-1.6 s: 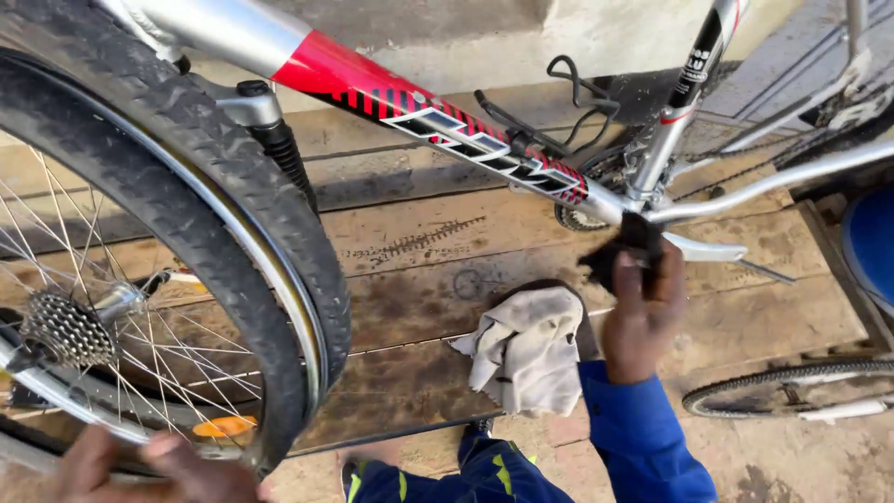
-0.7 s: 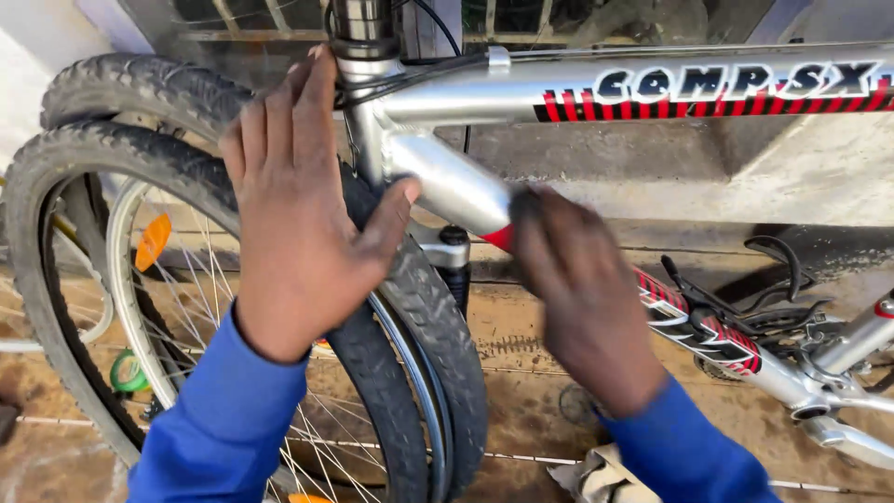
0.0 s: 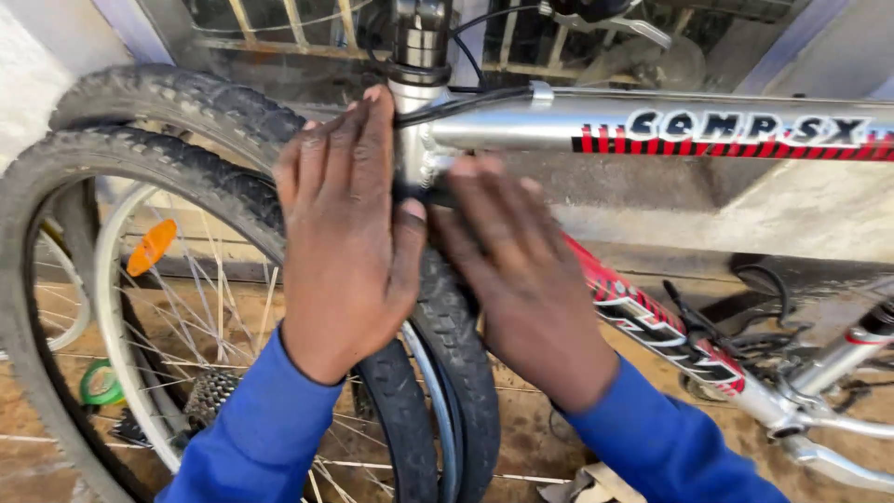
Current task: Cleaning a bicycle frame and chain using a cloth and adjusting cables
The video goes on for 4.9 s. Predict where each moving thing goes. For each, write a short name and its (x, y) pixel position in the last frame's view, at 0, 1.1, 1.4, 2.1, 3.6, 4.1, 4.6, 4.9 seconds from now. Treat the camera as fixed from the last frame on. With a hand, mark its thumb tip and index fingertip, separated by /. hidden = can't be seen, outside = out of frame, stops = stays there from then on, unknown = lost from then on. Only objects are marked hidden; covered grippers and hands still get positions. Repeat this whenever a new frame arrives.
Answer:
black cleaning cloth: (436, 196) (501, 102) (478, 137) (473, 82) (789, 178) outside outside outside
left hand: (411, 191)/(381, 95) (410, 138)/(386, 78) (418, 141)/(366, 140) (364, 204)/(364, 168) (787, 148)/(762, 102) (798, 160)/(698, 106) (821, 92)/(687, 134) (787, 87)/(688, 92)
right hand: (470, 262)/(432, 205) (417, 212)/(448, 85) (498, 179)/(479, 122) (425, 171)/(395, 151) (802, 182)/(815, 129) outside (846, 208)/(886, 163) outside

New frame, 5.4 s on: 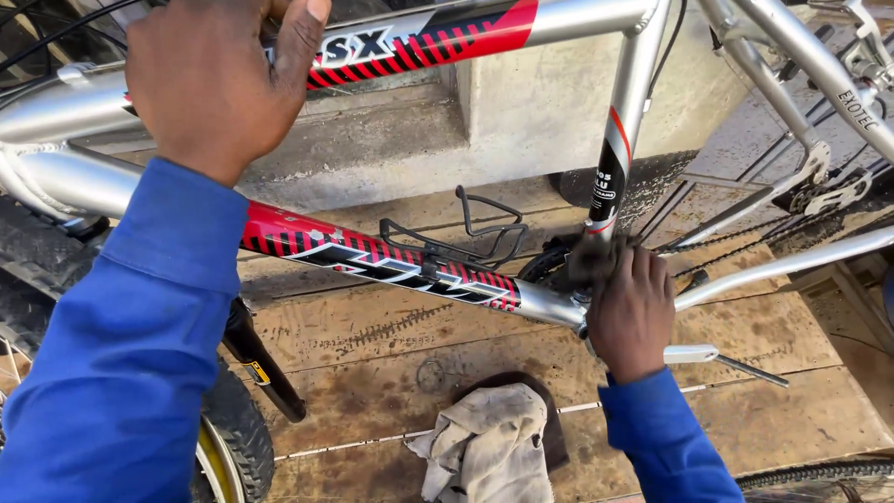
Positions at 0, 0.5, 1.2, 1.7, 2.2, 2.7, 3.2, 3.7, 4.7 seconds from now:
black cleaning cloth: (596, 261) (585, 258) (476, 309) (559, 369) (546, 400) (417, 324) (463, 327) (419, 307) (400, 243)
beige rag: (486, 447) (486, 447) (486, 447) (482, 452) (467, 418) (476, 438) stops
right hand: (606, 271)/(620, 240) (600, 279)/(607, 271) (457, 337)/(475, 332) (556, 373)/(542, 368) (561, 396)/(560, 390) (402, 348)/(424, 326) (438, 354)/(464, 332) (533, 344)/(524, 324) (513, 323)/(536, 285)

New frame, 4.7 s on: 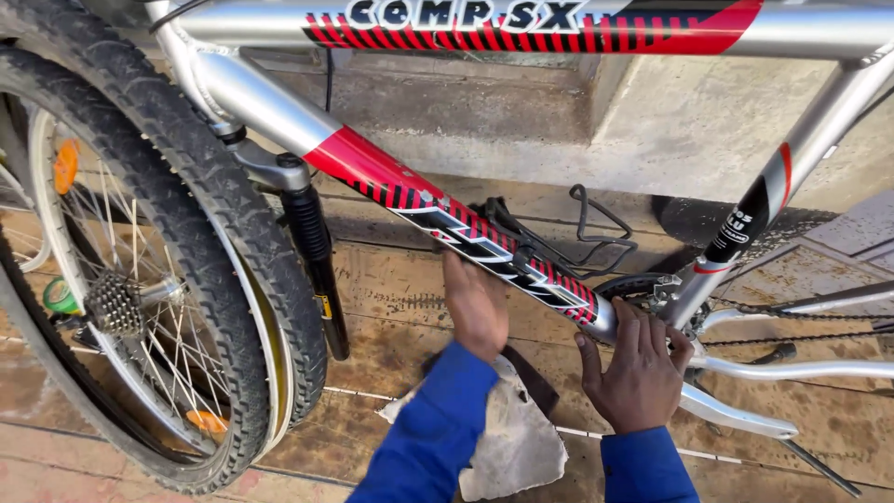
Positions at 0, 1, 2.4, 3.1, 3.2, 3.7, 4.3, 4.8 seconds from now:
black cleaning cloth: (492, 224) (515, 255) (471, 224) outside (840, 117) outside outside outside
left hand: (455, 252)/(475, 226) (492, 285)/(498, 255) (448, 243)/(427, 188) (631, 251)/(623, 235) (624, 248)/(621, 239) (623, 257)/(624, 244) (632, 249)/(624, 241) (624, 246)/(636, 243)
right hand: (581, 335)/(616, 305) (571, 342)/(612, 309) (500, 296)/(482, 278) (813, 79)/outside (756, 156)/(805, 96) (880, 66)/(862, 10) outside outside

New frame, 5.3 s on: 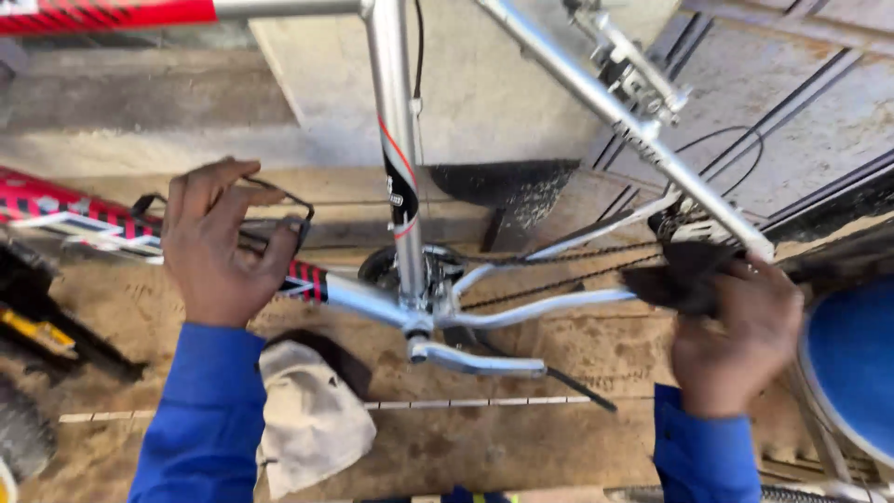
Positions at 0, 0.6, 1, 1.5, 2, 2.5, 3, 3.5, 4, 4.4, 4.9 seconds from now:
black cleaning cloth: (684, 277) (586, 280) (536, 361) (659, 218) (777, 220) (654, 197) (687, 182) (710, 161) (663, 164) (658, 155) (633, 152)
left hand: (283, 227)/(278, 203) (274, 219)/(271, 196) (269, 227)/(274, 201) (619, 324)/(583, 295) (592, 319)/(567, 311) (597, 315)/(572, 310) (588, 316)/(571, 308) (585, 315)/(571, 307) (594, 312)/(575, 308) stops
right hand: (714, 307)/(699, 281) (590, 295)/(585, 285) (573, 389)/(560, 345) (650, 245)/(654, 220) (783, 226)/(789, 217) (650, 187)/(672, 173) (699, 164)/(688, 172) (714, 135)/(702, 176) (681, 147)/(667, 123) (645, 173)/(635, 125) (637, 153)/(628, 131)

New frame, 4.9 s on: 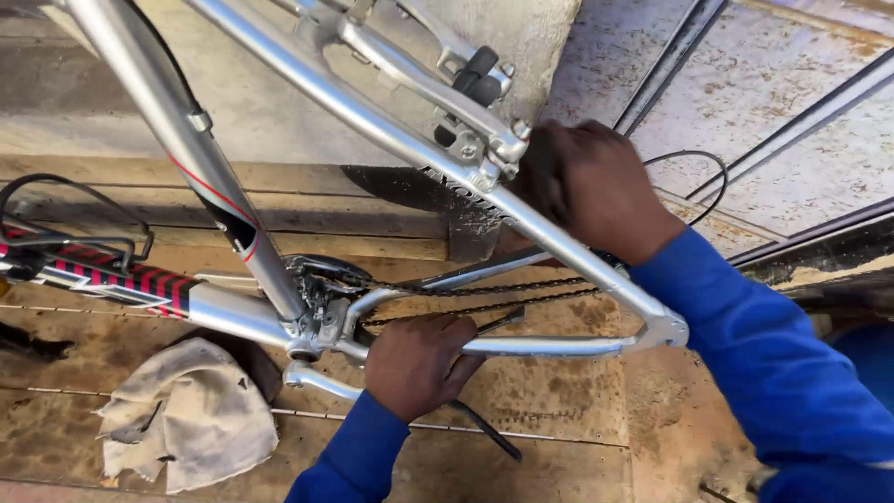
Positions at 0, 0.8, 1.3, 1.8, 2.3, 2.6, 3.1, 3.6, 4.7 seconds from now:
black cleaning cloth: (542, 175) (652, 335) (583, 294) (563, 357) (541, 364) (499, 358) (551, 351) (513, 395) (482, 257)
silver crank arm: (324, 383) (324, 383) (324, 383) (324, 383) (324, 383) (324, 383) (354, 396) (377, 399) (377, 399)
bicycle chain: (482, 291) (482, 291) (482, 291) (482, 291) (482, 291) (482, 291) (482, 291) (488, 280) (454, 234)
left hand: (481, 356)/(465, 346) (493, 363)/(471, 339) (463, 351)/(459, 331) (418, 353)/(419, 340) (410, 355)/(418, 339) (403, 364)/(419, 329) (338, 410)/(348, 393) (396, 282)/(404, 284) (382, 239)/(371, 227)
right hand: (545, 178)/(539, 148) (671, 306)/(647, 268) (619, 302)/(610, 241) (566, 334)/(546, 311) (547, 348)/(520, 324) (518, 358)/(515, 353) (569, 370)/(572, 325) (530, 380)/(532, 343) (492, 270)/(493, 234)

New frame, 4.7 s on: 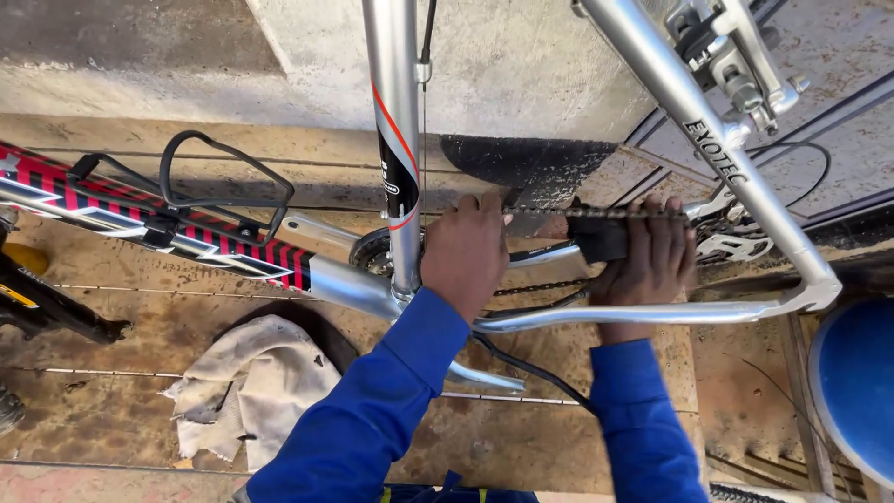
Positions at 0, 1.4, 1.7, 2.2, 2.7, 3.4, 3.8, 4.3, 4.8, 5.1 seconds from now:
black cleaning cloth: (603, 235) (472, 294) (485, 278) (493, 277) (617, 396) (468, 335) (430, 321) (426, 312) (371, 392) (385, 352)
silver crank arm: (482, 377) (465, 380) (457, 384) (453, 383) (455, 380) (429, 379) (440, 379) (411, 379) (390, 374) (402, 392)
bicycle chain: (559, 212) (594, 260) stops
left hand: (503, 217)/(487, 205) (434, 344)/(405, 334) (430, 347)/(405, 333) (434, 350)/(405, 334) (437, 347)/(414, 331) (436, 361)/(425, 332) (418, 373)/(406, 345) (397, 365)/(386, 323) (364, 372)/(399, 386) (364, 331)/(373, 342)
right hand: (616, 248)/(616, 212) (474, 317)/(470, 320) (500, 298)/(495, 283) (511, 302)/(502, 284) (636, 392)/(626, 380) (401, 350)/(423, 358) (436, 341)/(451, 338) (411, 335)/(422, 328) (347, 419)/(351, 431) (429, 392)/(423, 396)

